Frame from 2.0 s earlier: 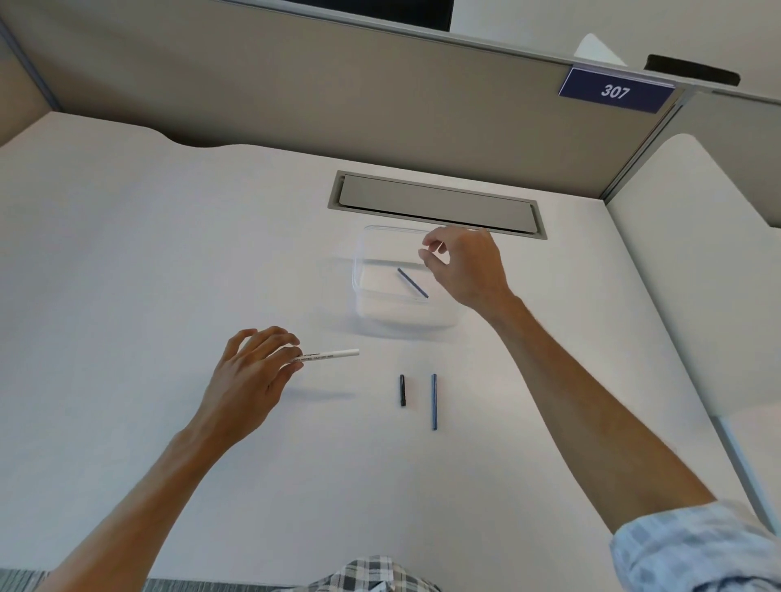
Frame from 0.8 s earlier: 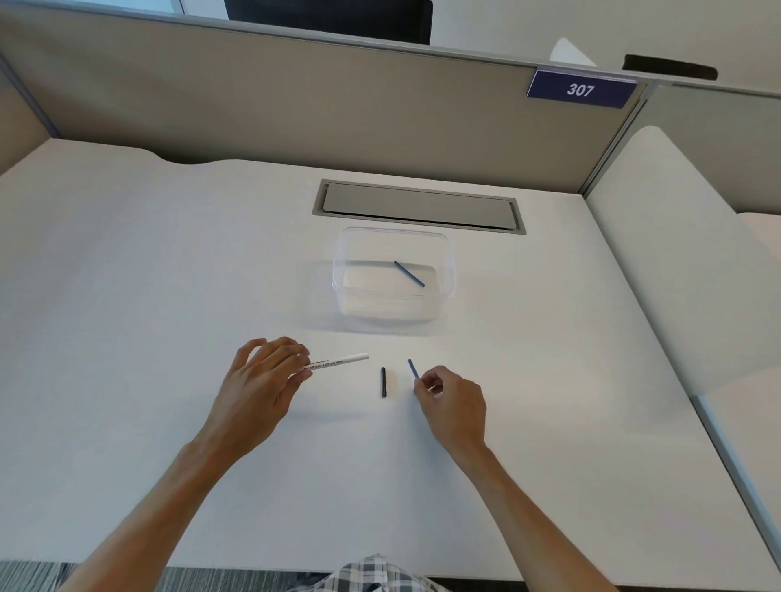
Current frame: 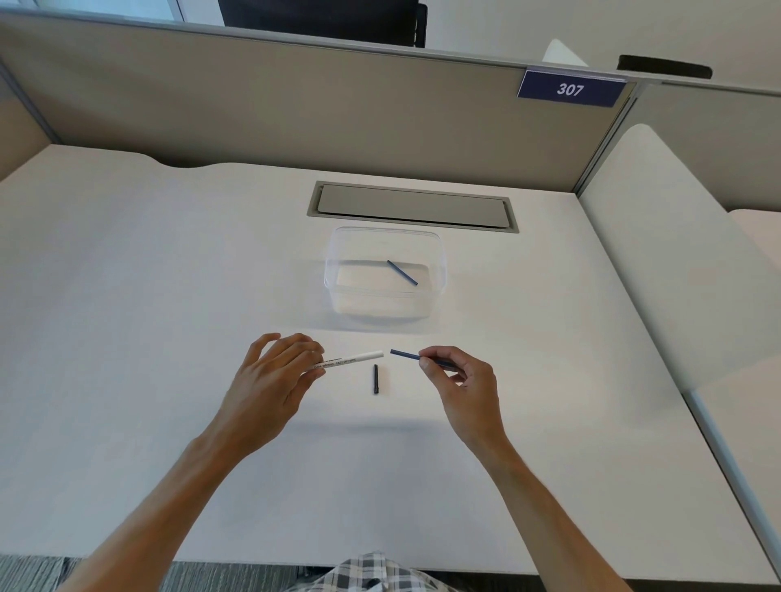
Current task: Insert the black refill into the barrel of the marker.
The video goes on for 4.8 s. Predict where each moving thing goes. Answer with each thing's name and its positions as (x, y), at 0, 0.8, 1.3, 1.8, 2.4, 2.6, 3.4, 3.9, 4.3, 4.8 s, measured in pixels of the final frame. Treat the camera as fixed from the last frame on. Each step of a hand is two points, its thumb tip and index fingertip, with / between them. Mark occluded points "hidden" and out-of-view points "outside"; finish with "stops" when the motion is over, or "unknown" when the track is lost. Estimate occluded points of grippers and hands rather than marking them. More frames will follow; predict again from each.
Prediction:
white marker with black cap: (336, 361) (343, 366) (344, 368) (360, 367) (362, 360) (351, 355) stops
short black refill piece: (376, 380) (376, 380) (376, 380) (376, 380) (376, 380) (376, 380) (377, 369) (411, 339) (405, 346) (406, 344)
left hand: (316, 369)/(317, 368) (324, 371)/(324, 367) (326, 371)/(326, 370) (341, 372)/(342, 371) (346, 366)/(352, 368) (345, 362)/(355, 370) (336, 364)/(340, 377) (326, 363)/(333, 371) stops
right hand: (424, 360)/(419, 358) (417, 365)/(411, 367) (418, 363)/(413, 365) (418, 356)/(430, 350) (423, 340)/(412, 340) (410, 349)/(404, 348) (383, 373)/(383, 378) (420, 345)/(416, 344) stops

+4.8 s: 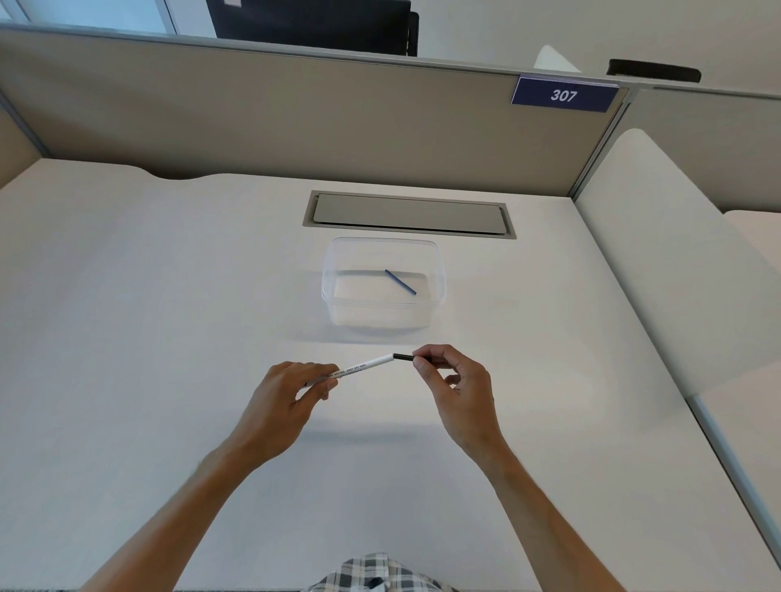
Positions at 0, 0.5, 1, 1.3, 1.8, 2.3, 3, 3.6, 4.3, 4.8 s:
left hand: (330, 379)/(338, 384) (330, 374)/(338, 379) (332, 377)/(340, 383) (335, 376)/(342, 378) (340, 378)/(348, 380) (338, 377)/(346, 378) (339, 370)/(347, 370) (343, 368)/(350, 364) stops
right hand: (419, 360)/(415, 360) (421, 363)/(416, 362) (421, 365)/(416, 365) (422, 367)/(414, 361) (409, 370)/(411, 367) (416, 366)/(410, 368) (414, 354)/(414, 359) (418, 346)/(425, 391) (418, 360)/(415, 378) (425, 352)/(416, 357)

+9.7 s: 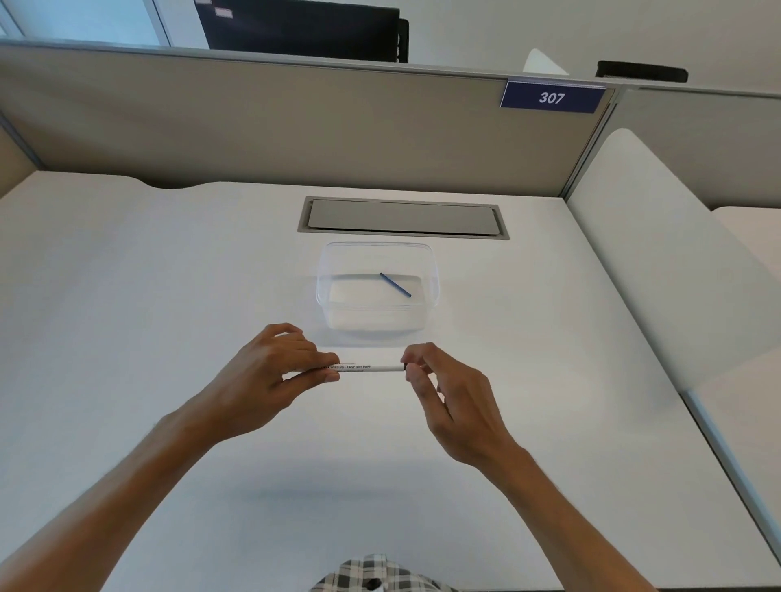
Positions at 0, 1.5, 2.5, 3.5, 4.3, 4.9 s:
right hand: (415, 365)/(409, 370) (415, 359)/(422, 392) (412, 355)/(431, 387) (412, 346)/(434, 377) (419, 341)/(435, 380) (417, 343)/(426, 378)

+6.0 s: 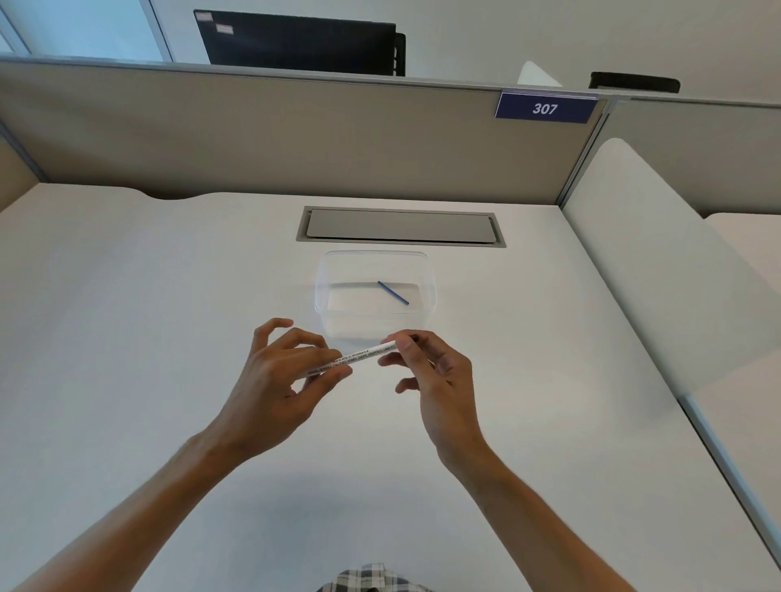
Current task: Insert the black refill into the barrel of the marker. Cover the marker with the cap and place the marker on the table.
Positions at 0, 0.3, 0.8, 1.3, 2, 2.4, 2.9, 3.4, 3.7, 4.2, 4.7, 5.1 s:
white marker with black cap: (351, 358) (372, 357) (380, 363) (404, 367) (408, 371) (414, 375) (410, 375) (413, 373) (414, 371) (417, 368) (417, 384) (418, 386)
short black refill piece: hidden (418, 320) (424, 305) (440, 304) hidden hidden hidden hidden hidden hidden (443, 343) (449, 339)
left hand: (345, 367)/(347, 368) (353, 365)/(367, 391) (374, 373)/(382, 395) (396, 390)/(393, 424) (350, 410)/(335, 384) (329, 418)/(316, 380) stops
right hand: (400, 336)/(386, 344) (404, 321)/(388, 329) (424, 310)/(394, 301) (435, 296)/(432, 344) (414, 330)/(421, 368) (417, 338)/(425, 373) (412, 350)/(417, 384) (411, 354)/(417, 383) (412, 354)/(418, 384) (420, 343)/(424, 379) (450, 332)/(436, 376) (435, 345)/(432, 371)

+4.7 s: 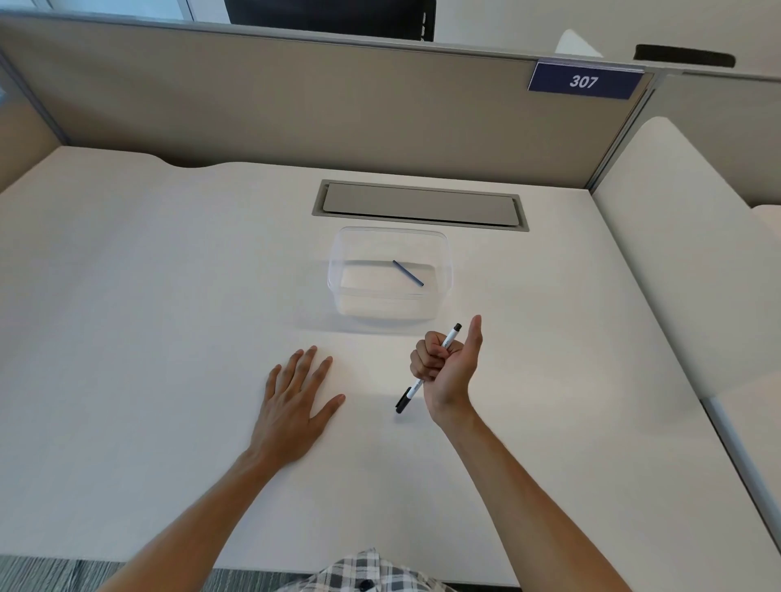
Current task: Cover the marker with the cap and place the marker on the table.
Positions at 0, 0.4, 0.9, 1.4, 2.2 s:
white marker with black cap: (428, 367) (429, 369) (414, 354) (405, 372) (386, 378)
short black refill piece: (458, 327) (464, 323) (469, 349) (440, 394) hidden
right hand: (466, 316)/(448, 360) (449, 329)/(445, 354) (436, 340)/(414, 351) (409, 380)/(411, 379) (387, 394)/(397, 394)

